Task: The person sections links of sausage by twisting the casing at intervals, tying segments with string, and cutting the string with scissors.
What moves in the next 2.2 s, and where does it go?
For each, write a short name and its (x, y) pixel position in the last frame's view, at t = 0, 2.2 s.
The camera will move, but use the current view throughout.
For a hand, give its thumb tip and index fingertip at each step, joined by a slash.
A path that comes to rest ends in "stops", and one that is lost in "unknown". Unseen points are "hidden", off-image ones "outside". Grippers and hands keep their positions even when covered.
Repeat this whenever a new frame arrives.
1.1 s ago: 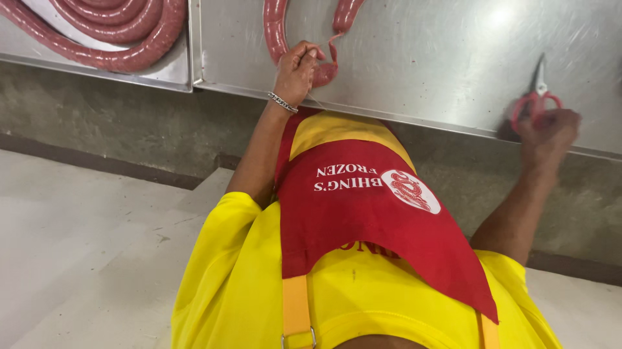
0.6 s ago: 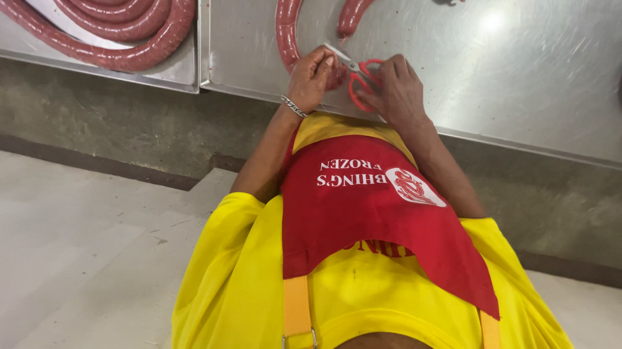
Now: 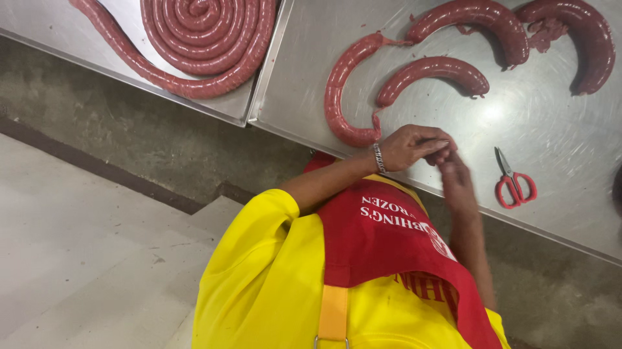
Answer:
curved sausage link: (333, 94) (349, 98)
left hand: (440, 142)/(450, 144) (381, 63)/(382, 47)
right hand: (451, 162)/(450, 145) (408, 62)/(409, 57)

